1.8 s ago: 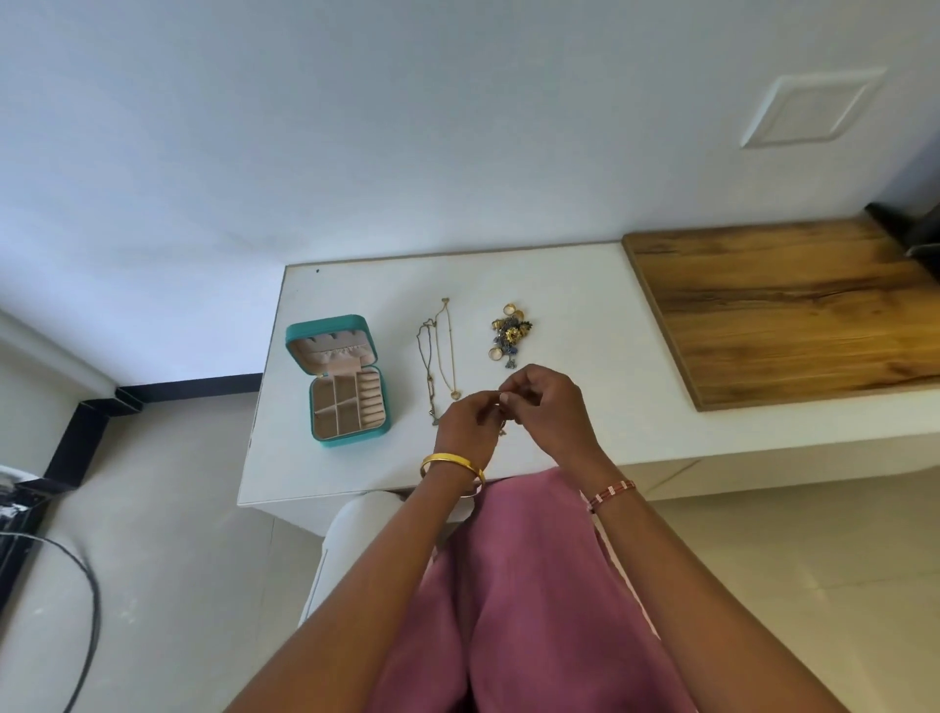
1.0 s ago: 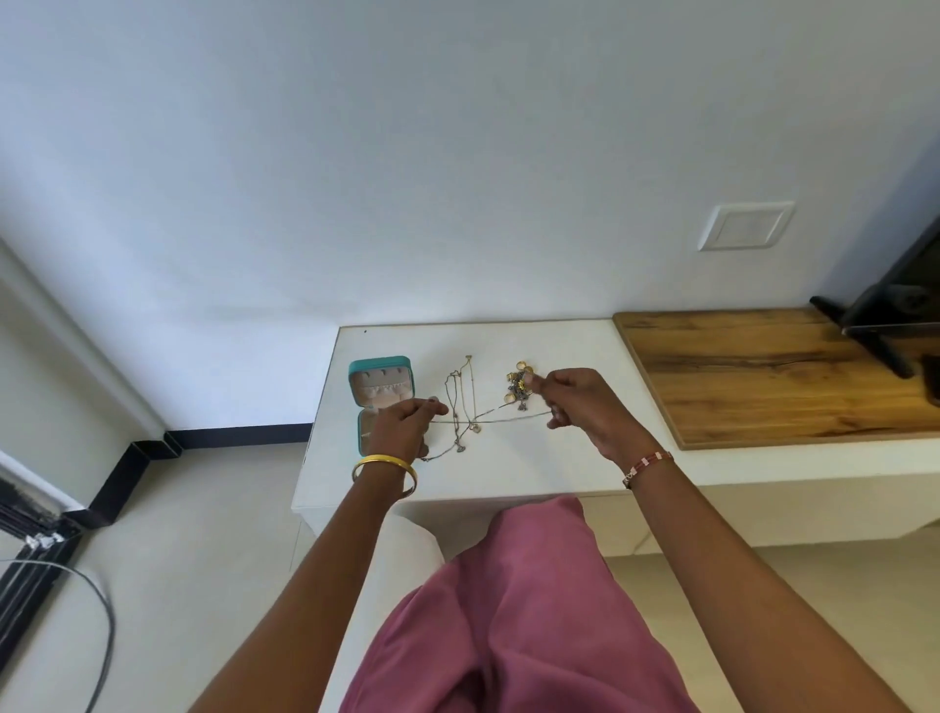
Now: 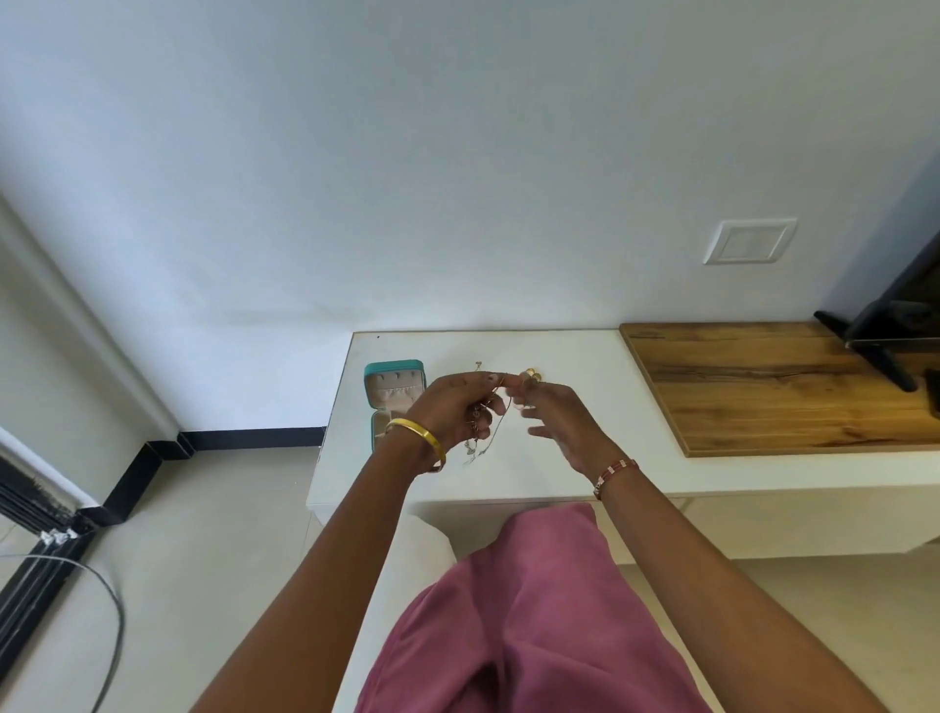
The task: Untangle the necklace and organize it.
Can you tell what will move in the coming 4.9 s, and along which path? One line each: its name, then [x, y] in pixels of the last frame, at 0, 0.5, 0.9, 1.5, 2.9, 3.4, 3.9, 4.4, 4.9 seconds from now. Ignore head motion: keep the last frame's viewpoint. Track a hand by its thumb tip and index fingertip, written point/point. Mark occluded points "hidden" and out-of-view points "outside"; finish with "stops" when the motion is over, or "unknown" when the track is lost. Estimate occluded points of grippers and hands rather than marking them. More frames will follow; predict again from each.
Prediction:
thin chain necklace with charm cluster: [496, 426] [487, 381] [482, 403] [471, 407] [440, 400] [446, 394] stops
teal jewelry box: [392, 398] [392, 398] [392, 398] [392, 398] [392, 398] [392, 398] [397, 406] [412, 404] [528, 420]
left hand: [493, 378]/[520, 384] [444, 359]/[458, 352] [413, 399]/[421, 394] [436, 463]/[444, 455] [445, 464]/[434, 459] [428, 474]/[421, 465] [371, 471]/[367, 463] [389, 446]/[382, 439] [506, 455]/[502, 443]
right hand: [520, 374]/[503, 396] [514, 385]/[527, 420] [561, 382]/[555, 388] [511, 355]/[504, 353] [450, 379]/[444, 376] [468, 408]/[457, 407] [430, 430]/[434, 426] [444, 433]/[445, 433] [556, 443]/[551, 436]

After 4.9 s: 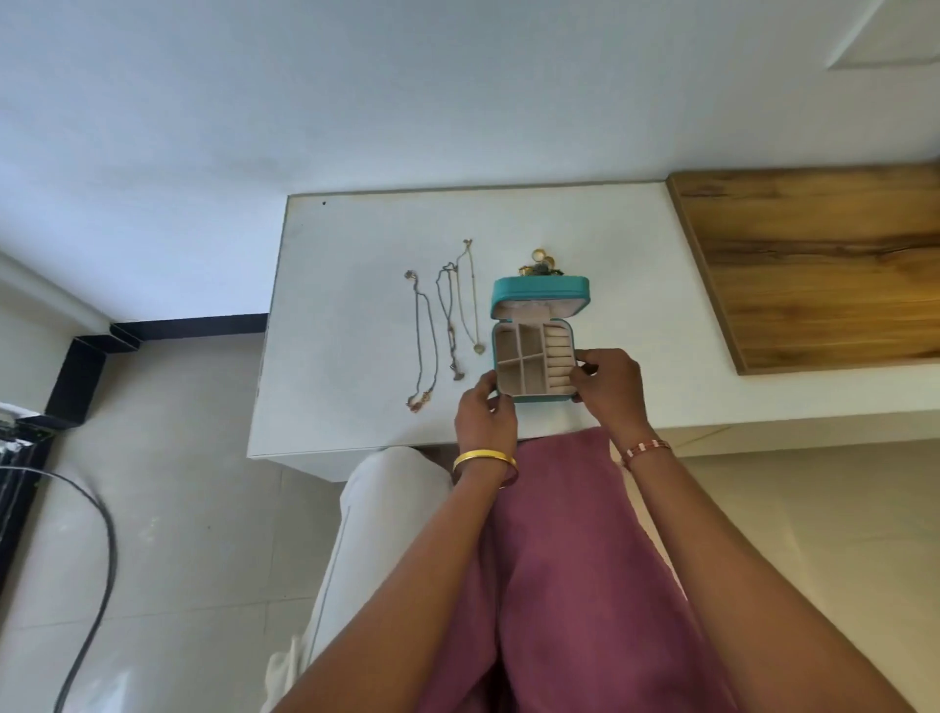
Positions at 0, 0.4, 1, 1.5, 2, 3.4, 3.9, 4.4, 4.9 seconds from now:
teal jewelry box: [538, 338] [559, 341] [555, 353] stops
gold necklace with heart pendant: [468, 297] [468, 297] [468, 297] [466, 294] [470, 299] [501, 363] [475, 469] [475, 459] [440, 440]
left hand: [507, 391]/[501, 369] [531, 399]/[525, 375] [431, 409]/[431, 387] [419, 396]/[425, 376] [423, 403]/[427, 385] [461, 392]/[482, 373] [485, 418]/[489, 411] [472, 423]/[473, 414] [440, 422]/[437, 420]
right hand: [575, 370]/[567, 357] [596, 376]/[589, 362] [500, 362]/[495, 360] [477, 352]/[475, 347] [472, 355]/[470, 349] [524, 340]/[502, 331] [503, 393]/[484, 390] [491, 434]/[463, 440] [430, 480]/[428, 446]

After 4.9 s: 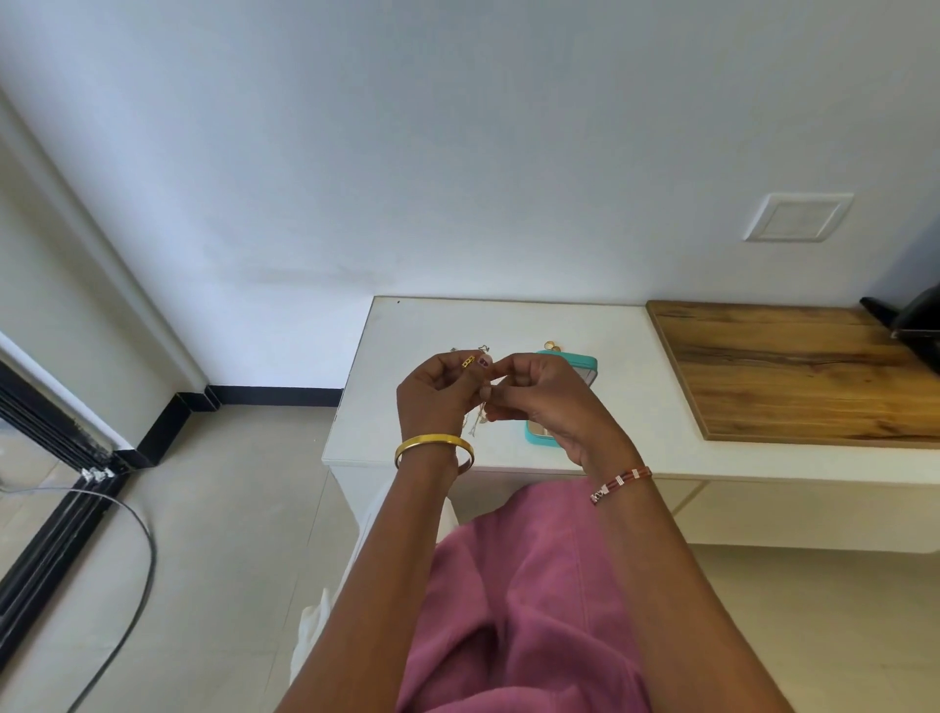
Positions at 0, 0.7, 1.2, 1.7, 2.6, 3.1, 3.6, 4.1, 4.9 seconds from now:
gold necklace with heart pendant: [479, 397] [483, 388] [484, 413] [477, 385] [510, 383] [508, 360] [512, 361] [506, 386] [481, 394]
left hand: [483, 366]/[484, 357] [483, 360]/[484, 351] [454, 354]/[471, 363] [390, 376]/[396, 379] [485, 405]/[501, 415] [474, 386]/[498, 392] [500, 390]/[526, 400] [496, 381]/[522, 410] [469, 383]/[492, 400]
right hand: [476, 395]/[475, 381] [487, 380]/[484, 380] [494, 371]/[489, 385] [561, 335]/[582, 374] [551, 334]/[528, 322] [561, 310]/[532, 306] [528, 320]/[493, 301] [517, 352]/[491, 332] [481, 390]/[473, 382]

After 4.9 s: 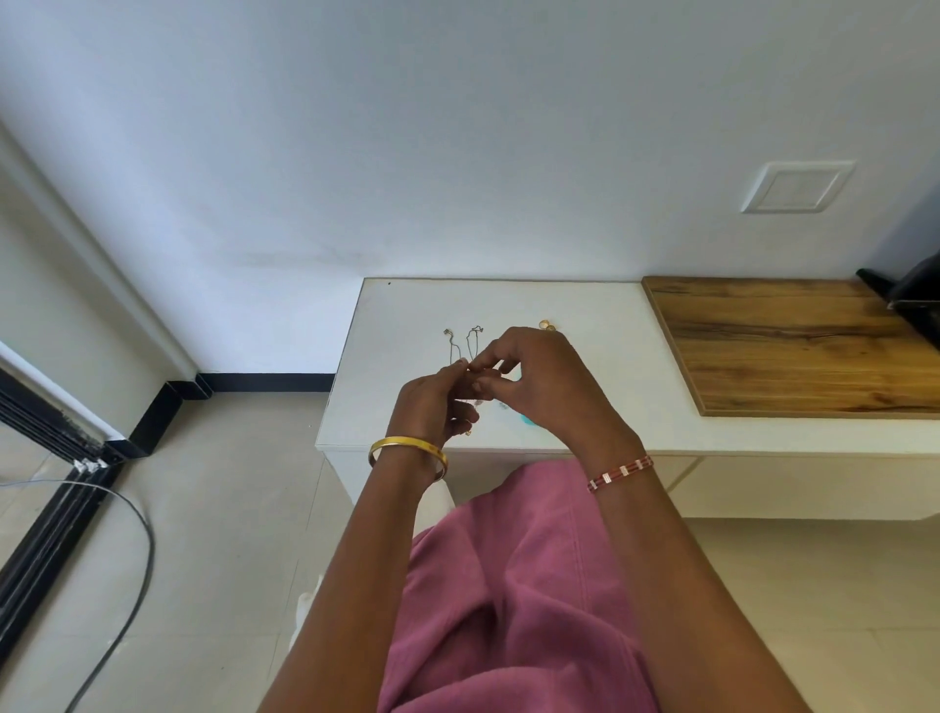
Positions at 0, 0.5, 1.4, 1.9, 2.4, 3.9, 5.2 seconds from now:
gold necklace with heart pendant: [474, 375] [480, 375] [492, 376] [492, 388] [493, 394] [503, 374] [575, 388]
left hand: [462, 364]/[486, 381] [457, 361]/[479, 372] [488, 374]/[497, 369] [488, 375]/[490, 380] [474, 358]/[487, 376] [477, 356]/[497, 377] [504, 391]/[519, 390]
right hand: [474, 370]/[466, 363] [483, 366]/[480, 371] [494, 358]/[492, 364] [495, 366]/[494, 374] [508, 362]/[516, 378] [503, 320]/[506, 339] [571, 355]/[560, 356]

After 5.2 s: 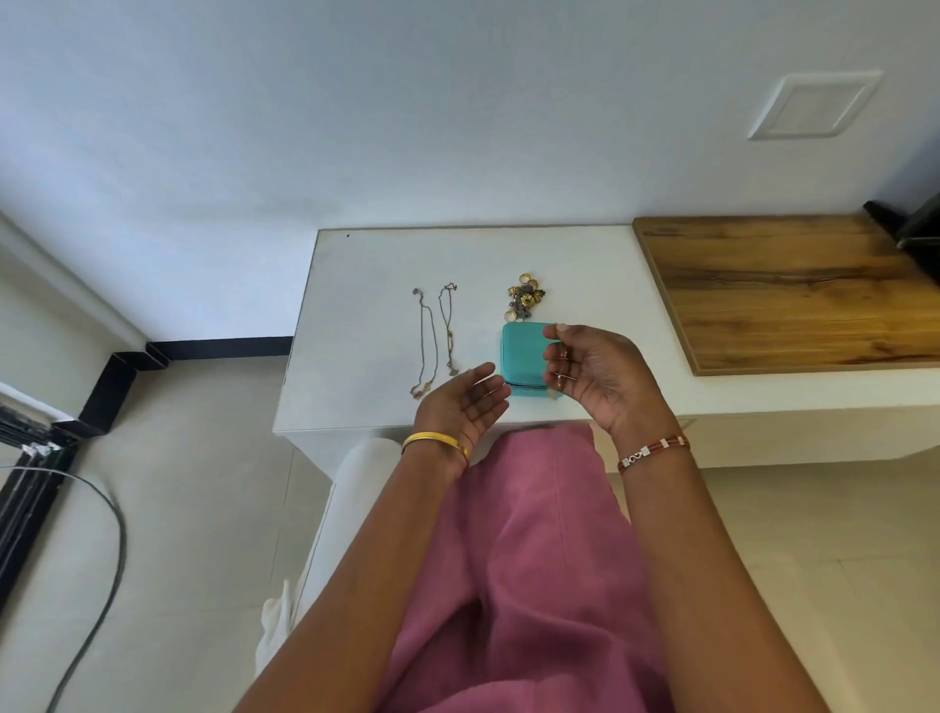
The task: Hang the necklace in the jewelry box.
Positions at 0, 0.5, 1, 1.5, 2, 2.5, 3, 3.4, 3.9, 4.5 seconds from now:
teal jewelry box: [529, 359] [529, 359] [535, 370] [539, 360] [535, 353] [536, 353] [540, 354] [543, 356] stops
gold necklace with heart pendant: [560, 369] [580, 361] [589, 360] [585, 360] [543, 333] [540, 315] [548, 314] [553, 314] stops
left hand: [479, 372]/[496, 371] [513, 374]/[513, 354] [530, 389]/[525, 321] [542, 325]/[527, 308] [523, 281]/[516, 295] [522, 273]/[519, 290] [527, 276]/[522, 285] [531, 280]/[526, 287] stops
right hand: [555, 329]/[542, 332] [568, 334]/[562, 333] [578, 340]/[572, 339] [574, 338]/[564, 340] [536, 309]/[534, 311] [543, 294]/[539, 294] [551, 292]/[549, 289] [553, 297]/[557, 292] [562, 296]/[562, 293] [572, 307]/[570, 307]

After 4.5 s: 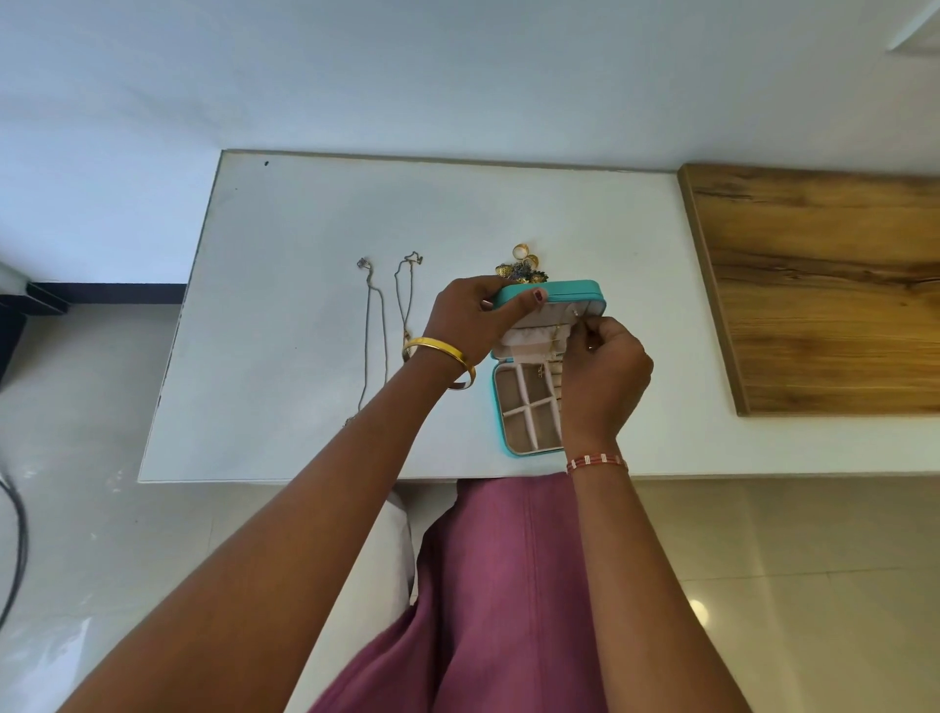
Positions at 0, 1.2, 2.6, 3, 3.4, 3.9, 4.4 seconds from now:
left hand: [536, 284]/[525, 282] [538, 286]/[527, 289] [540, 293]/[528, 288] [538, 290]/[526, 289] [538, 291]/[525, 292] [519, 314]/[499, 293] [497, 320]/[496, 310]
right hand: [586, 320]/[582, 316] [556, 357]/[561, 360] [589, 334]/[586, 332] [589, 353]/[586, 341] [567, 353]/[573, 349] [584, 370]/[595, 361] [588, 381]/[578, 374]

